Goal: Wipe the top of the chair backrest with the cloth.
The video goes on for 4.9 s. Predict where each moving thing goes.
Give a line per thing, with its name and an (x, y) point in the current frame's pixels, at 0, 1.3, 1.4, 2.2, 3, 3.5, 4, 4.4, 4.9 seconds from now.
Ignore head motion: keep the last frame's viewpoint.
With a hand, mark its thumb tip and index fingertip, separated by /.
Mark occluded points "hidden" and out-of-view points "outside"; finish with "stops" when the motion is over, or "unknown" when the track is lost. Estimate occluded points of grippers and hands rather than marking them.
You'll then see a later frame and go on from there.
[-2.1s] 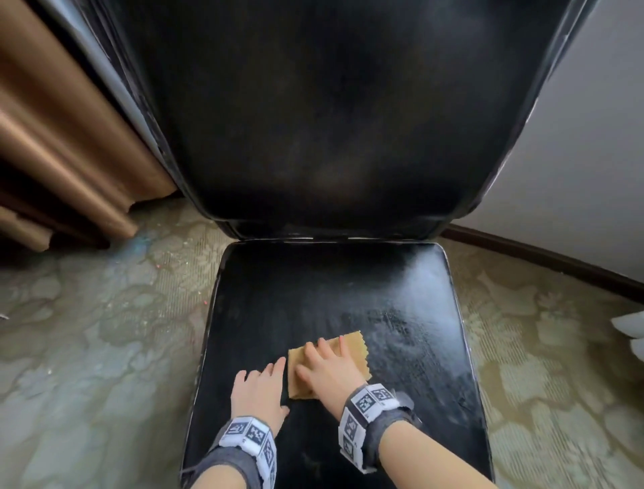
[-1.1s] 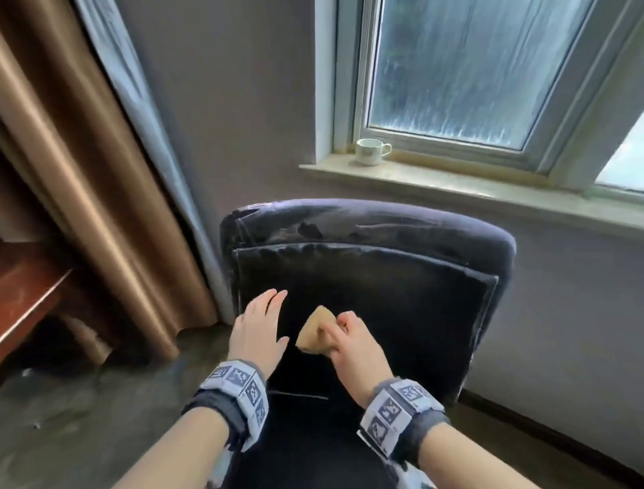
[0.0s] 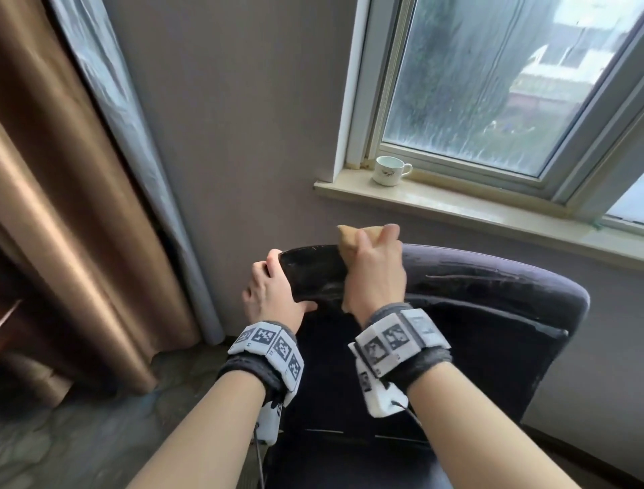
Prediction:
tan cleaning cloth: (358, 243) (308, 284) (311, 284) (370, 307) (365, 302) (399, 309) (475, 332) (544, 358) (545, 362)
left hand: (312, 301)/(278, 251) (297, 298)/(266, 244) (299, 298)/(267, 243) (337, 311)/(352, 239) (342, 306)/(340, 235) (368, 321)/(384, 243) (390, 313)/(393, 237) (388, 316)/(390, 240) (386, 316)/(388, 241)
right hand: (360, 267)/(357, 240) (318, 312)/(303, 296) (320, 308)/(304, 292) (385, 344)/(366, 294) (369, 353)/(361, 300) (400, 346)/(398, 299) (479, 323)/(473, 302) (563, 355)/(556, 328) (572, 352)/(568, 334)

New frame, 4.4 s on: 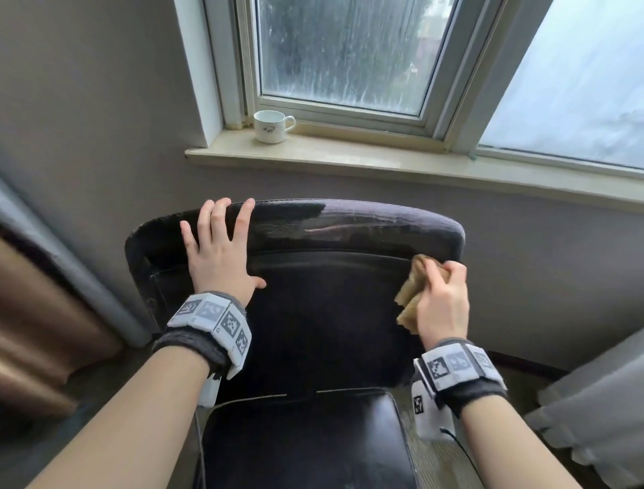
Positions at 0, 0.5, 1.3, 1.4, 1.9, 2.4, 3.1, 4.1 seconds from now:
tan cleaning cloth: (416, 289) (417, 293) (305, 227) (349, 224) (342, 221) (264, 226) (379, 232) (432, 245)
left hand: (264, 282)/(246, 201) (263, 283)/(245, 203) (258, 280)/(240, 202) (261, 279)/(241, 201) (257, 289)/(237, 207) (253, 280)/(230, 204) (256, 278)/(233, 199) (314, 263)/(309, 190)
right hand: (430, 283)/(424, 260) (436, 279)/(434, 262) (304, 236)/(306, 196) (346, 215)/(353, 191) (349, 208)/(348, 192) (282, 248)/(270, 219) (387, 235)/(391, 204) (440, 246)/(450, 211)

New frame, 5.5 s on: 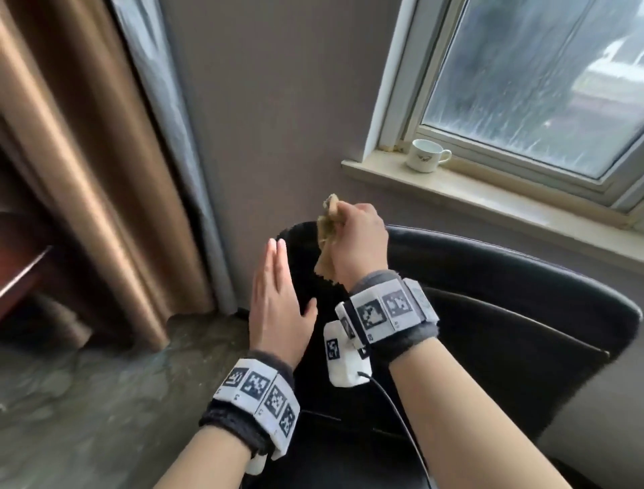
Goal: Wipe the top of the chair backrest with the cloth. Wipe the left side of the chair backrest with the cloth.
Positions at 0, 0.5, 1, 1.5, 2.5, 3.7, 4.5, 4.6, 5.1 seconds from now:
tan cleaning cloth: (327, 238) (437, 261) (313, 240) (309, 248) (290, 309) (290, 296) (296, 323) (296, 334) (270, 324)
left hand: (310, 296)/(279, 243) (327, 290)/(297, 224) (296, 262)/(293, 226) (305, 266)/(298, 246) (273, 317)/(274, 284) (279, 309)/(289, 292) (285, 340)/(290, 317) (287, 349)/(291, 329) (258, 339)/(261, 314)
right hand: (337, 232)/(334, 215) (453, 258)/(444, 229) (313, 265)/(306, 226) (341, 242)/(328, 201) (320, 254)/(314, 217) (308, 259)/(305, 221) (277, 285)/(295, 220) (279, 283)/(295, 218) (287, 279)/(300, 218)

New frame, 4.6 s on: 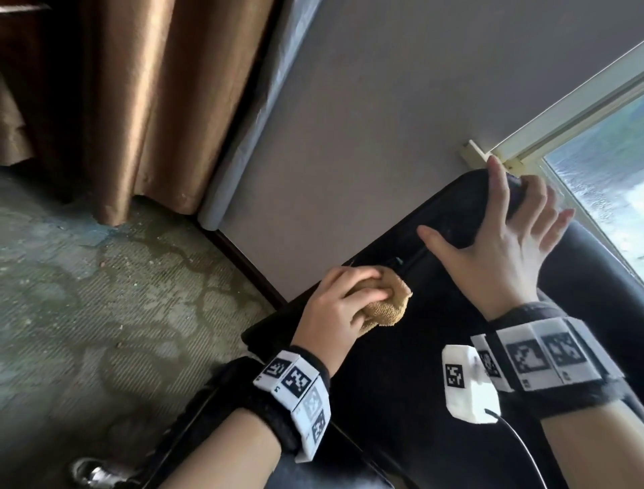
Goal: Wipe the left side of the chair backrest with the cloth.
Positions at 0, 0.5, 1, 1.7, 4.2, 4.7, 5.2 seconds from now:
tan cleaning cloth: (384, 297) (357, 269) (309, 321) (310, 308) hidden hidden hidden
left hand: (358, 308)/(386, 288) (328, 278)/(355, 251) (294, 321)/(316, 302) (293, 309)/(307, 285) unknown
right hand: (422, 228)/(493, 160) (426, 228)/(496, 164) (429, 229)/(496, 168) (431, 229)/(497, 171) (431, 223)/(484, 188) unknown

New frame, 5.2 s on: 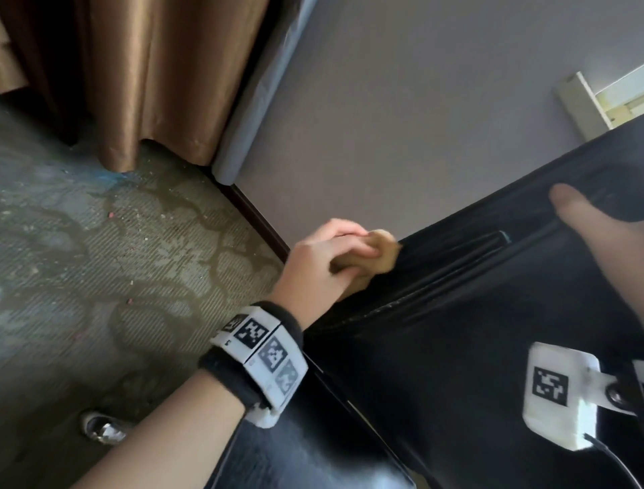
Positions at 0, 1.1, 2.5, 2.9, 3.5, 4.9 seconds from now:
tan cleaning cloth: hidden hidden hidden (332, 298) (316, 309) (334, 269)

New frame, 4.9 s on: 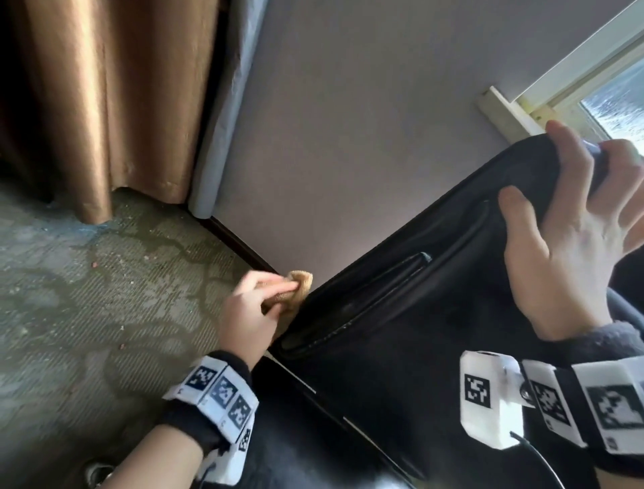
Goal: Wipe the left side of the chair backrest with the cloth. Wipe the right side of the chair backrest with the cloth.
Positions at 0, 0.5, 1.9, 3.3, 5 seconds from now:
tan cleaning cloth: (293, 296) (269, 356) outside outside hidden
left hand: (276, 306)/(295, 285) (262, 348)/(274, 342) (618, 310)/outside outside unknown
right hand: (510, 189)/(552, 125) (499, 194)/(556, 126) outside outside unknown

